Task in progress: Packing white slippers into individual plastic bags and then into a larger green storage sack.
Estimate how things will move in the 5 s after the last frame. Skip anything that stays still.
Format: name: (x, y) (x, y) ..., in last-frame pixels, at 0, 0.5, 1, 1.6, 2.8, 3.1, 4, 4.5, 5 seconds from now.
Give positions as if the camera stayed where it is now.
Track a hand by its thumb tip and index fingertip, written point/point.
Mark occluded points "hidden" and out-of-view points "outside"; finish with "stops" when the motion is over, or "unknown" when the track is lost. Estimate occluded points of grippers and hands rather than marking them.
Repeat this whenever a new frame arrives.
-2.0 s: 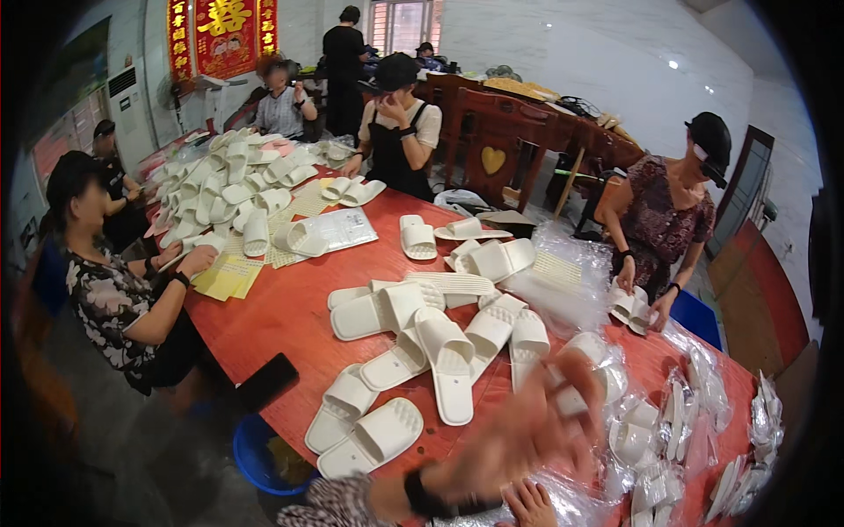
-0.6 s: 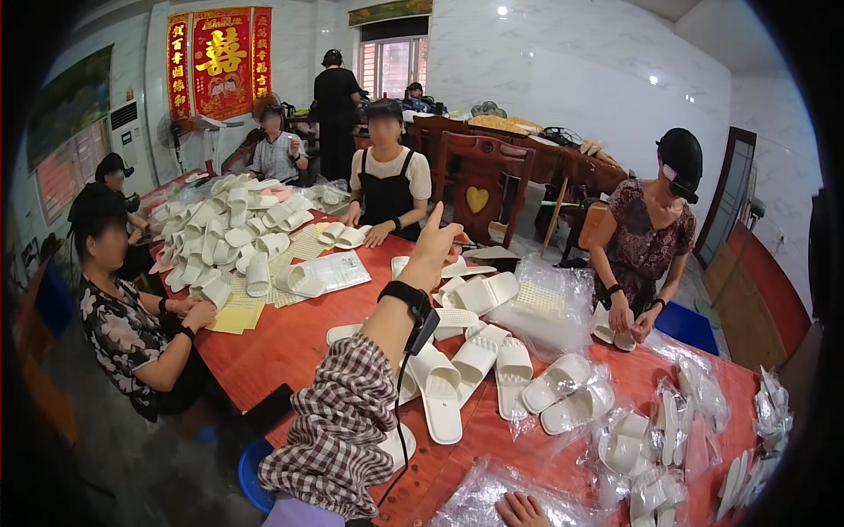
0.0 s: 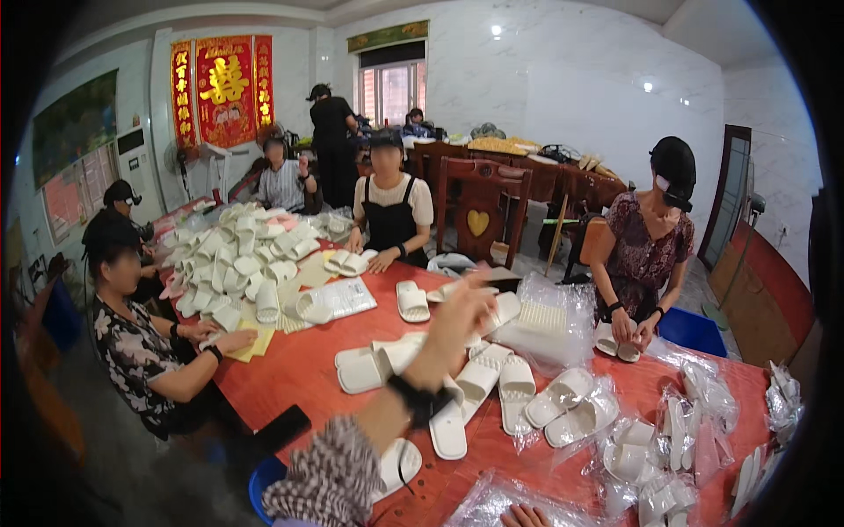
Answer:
left hand: (489, 298)/(486, 276) outside/(650, 491) outside/(649, 494) outside/(618, 508) outside/(662, 504) outside/(640, 515) (492, 518)/(537, 490) outside outside

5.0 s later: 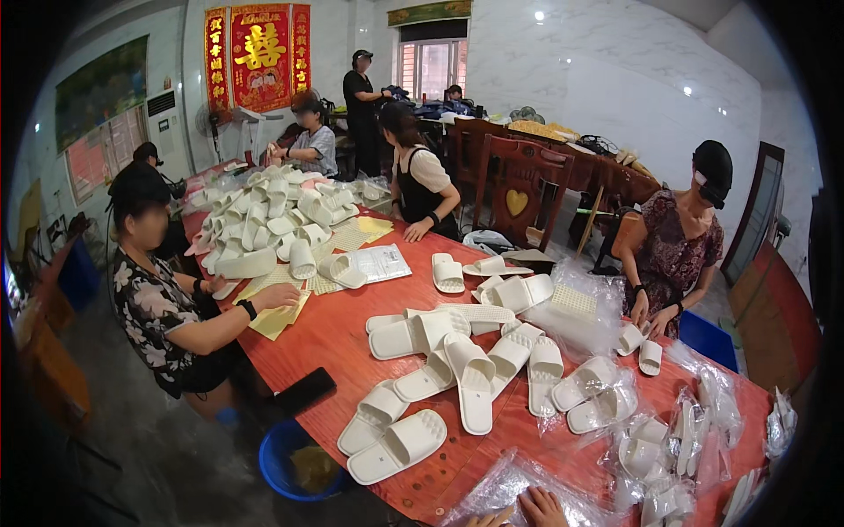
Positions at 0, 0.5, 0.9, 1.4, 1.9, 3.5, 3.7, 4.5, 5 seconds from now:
pair of white slippers: (666, 505) (666, 505) (666, 505) (666, 505) (657, 519) outside outside outside outside
clear plastic bag: hidden hidden (657, 523) (657, 523) (652, 522) outside outside outside outside
left hand: outside/(505, 526) outside/(508, 519) outside/(504, 512) outside/(535, 524) outside/(537, 523) outside/(517, 521) (479, 493)/(498, 505) (493, 525)/(499, 521) (472, 505)/(474, 484)
right hand: outside/(526, 498) outside/(559, 505) outside/(580, 526) outside (655, 508)/(654, 494) outside (580, 523)/(599, 521) outside outside

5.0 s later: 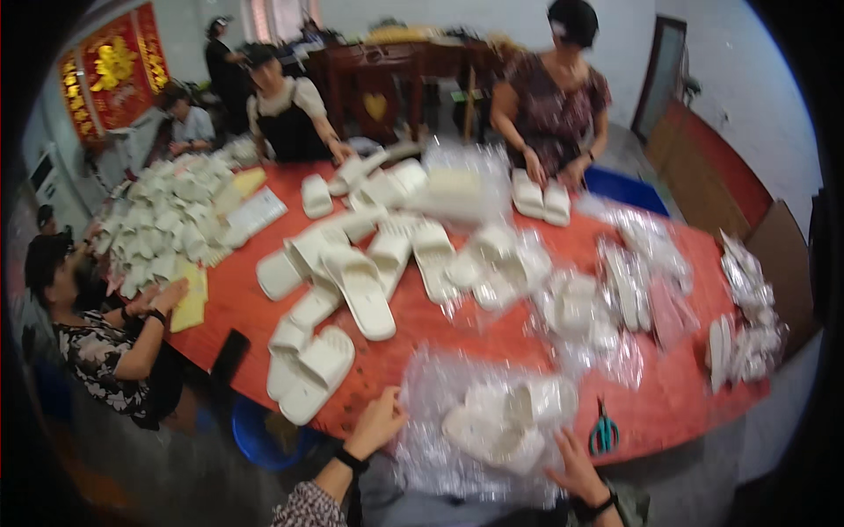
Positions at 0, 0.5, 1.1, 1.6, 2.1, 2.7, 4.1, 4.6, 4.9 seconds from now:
pair of white slippers: (508, 422) (508, 422) (508, 422) (508, 422) (508, 422) (508, 422) (485, 426) (443, 421) (308, 352)
clear plastic bag: (512, 422) (512, 422) (512, 422) (512, 422) (512, 422) (512, 422) (489, 428) (468, 426) (466, 430)
left hand: (406, 413)/(399, 390) (345, 142)/(314, 118) (423, 136)/(379, 103) (448, 367)/(457, 345) (456, 416)/(428, 387) (427, 367)/(434, 369) (453, 418)/(455, 386) (408, 427)/(416, 402) (276, 370)/(267, 337)
right hand: (545, 474)/(558, 432) (551, 465)/(562, 438) (558, 467)/(552, 453) (559, 459)/(557, 451) (555, 466)/(556, 448) (559, 480)/(564, 456) unknown

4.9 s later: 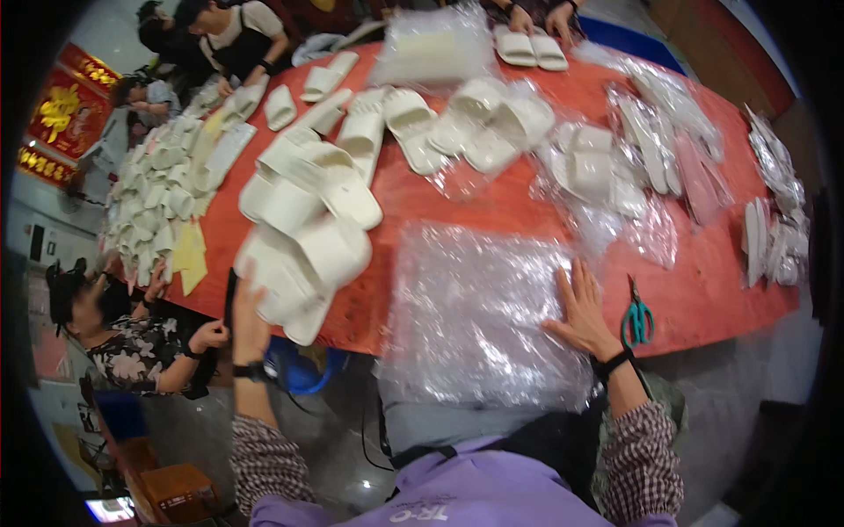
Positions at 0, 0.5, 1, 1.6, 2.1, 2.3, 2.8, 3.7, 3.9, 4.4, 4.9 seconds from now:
pair of white slippers: (301, 261) (264, 210) stops
bagged pair of white slippers: (756, 241) (756, 241) (756, 241) (756, 241) (756, 241) (756, 241) (751, 234) (597, 308) (516, 315) (511, 309) (511, 309)
left hand: (266, 292)/(253, 260) (493, 367)/(512, 322) (533, 308)/(551, 278) (531, 321)/(556, 282) (529, 329)/(555, 282) (526, 337)/(549, 284) (529, 343)/(540, 292) (545, 311)/(543, 282) (464, 268)/(472, 259) (467, 306)/(449, 255) (415, 307)/(422, 273)
right hand: (543, 326)/(563, 270) (526, 316)/(548, 260) (547, 308)/(560, 264) (578, 401)/(577, 394) (696, 302)/(694, 294) (730, 278)/(743, 271) (745, 270)/(748, 258) (668, 347)/(648, 327) (583, 340)/(570, 333) (576, 358)/(562, 352) (661, 462)/(651, 469)

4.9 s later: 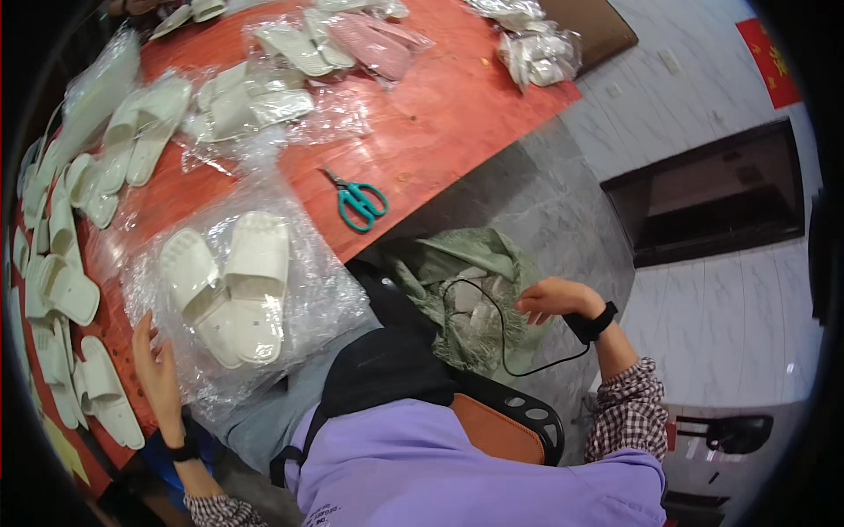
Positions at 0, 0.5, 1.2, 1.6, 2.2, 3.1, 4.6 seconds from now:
green woven sack: (464, 296) (464, 296) (464, 296) (464, 296) (464, 296) (464, 296) (484, 246)
left hand: (166, 346)/(148, 312) (145, 337)/(143, 312) (174, 352)/(174, 320) (231, 358)/(236, 326) (337, 373)/(339, 334) (277, 354)/(276, 347) (413, 278)/(411, 261)
right hand: (518, 301)/(517, 313) (669, 402)/(671, 406) (454, 332)/(446, 323) (483, 296)/(480, 293) (205, 277)/(184, 254) (507, 322)/(504, 328) (473, 317)/(495, 340)

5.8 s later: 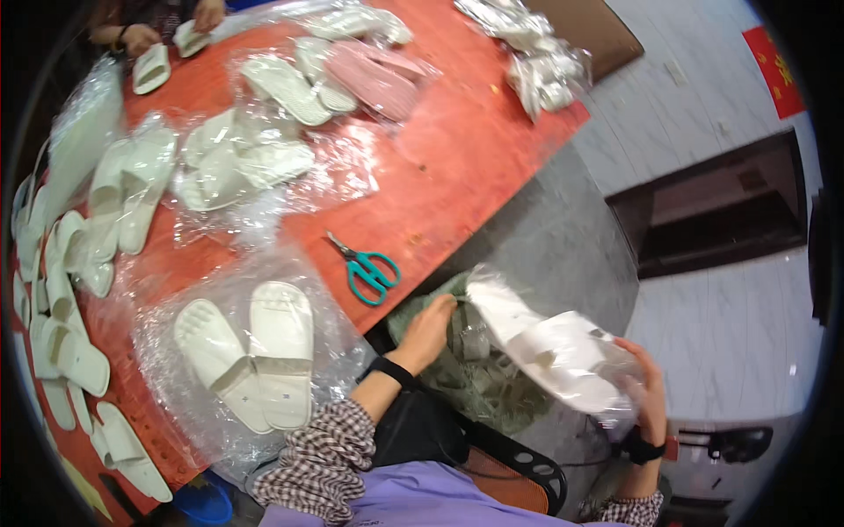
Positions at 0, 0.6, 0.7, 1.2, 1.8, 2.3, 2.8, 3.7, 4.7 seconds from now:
green woven sack: (468, 358) (471, 345) (477, 341) (479, 327) (477, 320) (474, 320) (476, 331) (472, 328) (474, 353)
bagged pair of white slippers: (554, 353) (306, 127) stops
bagged pair of white slippers: hidden hidden hidden hidden hidden hidden (465, 360) (466, 368) (524, 339)
left hand: (439, 321)/(453, 303) (423, 331)/(446, 297) (423, 331)/(448, 295) (435, 329)/(462, 296) (432, 324)/(457, 295) (420, 325)/(444, 297) (417, 326)/(442, 301) (416, 326)/(440, 301) (415, 322)/(437, 295)
right hand: (623, 380)/(620, 341) (487, 328)/(479, 324) (476, 353)/(468, 348) (472, 330)/(470, 308) (460, 329)/(449, 306) (458, 347)/(445, 328) (474, 351)/(460, 334) (489, 355)/(479, 346) (595, 365)/(587, 346)

